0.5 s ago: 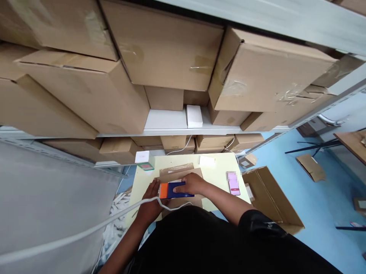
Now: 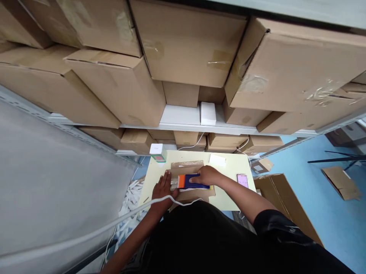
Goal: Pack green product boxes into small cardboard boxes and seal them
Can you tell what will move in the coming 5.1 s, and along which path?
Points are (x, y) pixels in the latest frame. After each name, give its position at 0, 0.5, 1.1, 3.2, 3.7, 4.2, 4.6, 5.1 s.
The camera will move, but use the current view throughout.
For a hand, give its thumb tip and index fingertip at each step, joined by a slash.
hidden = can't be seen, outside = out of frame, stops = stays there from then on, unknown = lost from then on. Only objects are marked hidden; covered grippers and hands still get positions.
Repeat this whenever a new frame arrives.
small brown cardboard box: (190, 183) (192, 185) (196, 184) (189, 192) (191, 186) (186, 188) (180, 192) (196, 194)
orange and blue tape dispenser: (192, 181) (234, 179) (231, 186) (225, 186) stops
left hand: (175, 188)/(170, 173) (179, 189)/(171, 172) (178, 186)/(171, 171) (176, 179)/(176, 175) (170, 204)/(170, 183) (161, 191)/(165, 190) (180, 184)/(168, 169) (166, 191)/(168, 186)
right hand: (189, 182)/(200, 182) (232, 177)/(243, 181) (222, 180)/(230, 182) unknown

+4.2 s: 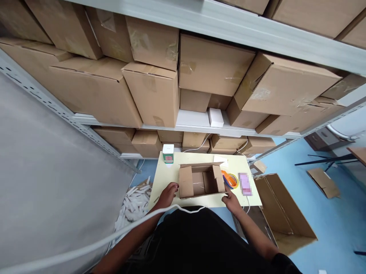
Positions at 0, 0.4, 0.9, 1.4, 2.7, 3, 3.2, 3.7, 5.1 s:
small brown cardboard box: (201, 180) (200, 179) (204, 180) (205, 183) outside outside outside outside outside
left hand: (176, 186)/(178, 186) (195, 178)/(181, 166) (183, 184)/(183, 180) (187, 197)/(185, 196) unknown
right hand: (223, 198)/(220, 188) (219, 175)/(226, 168) (229, 175)/(225, 169) (225, 175)/(226, 174) (169, 255)/(179, 234) outside outside outside unknown

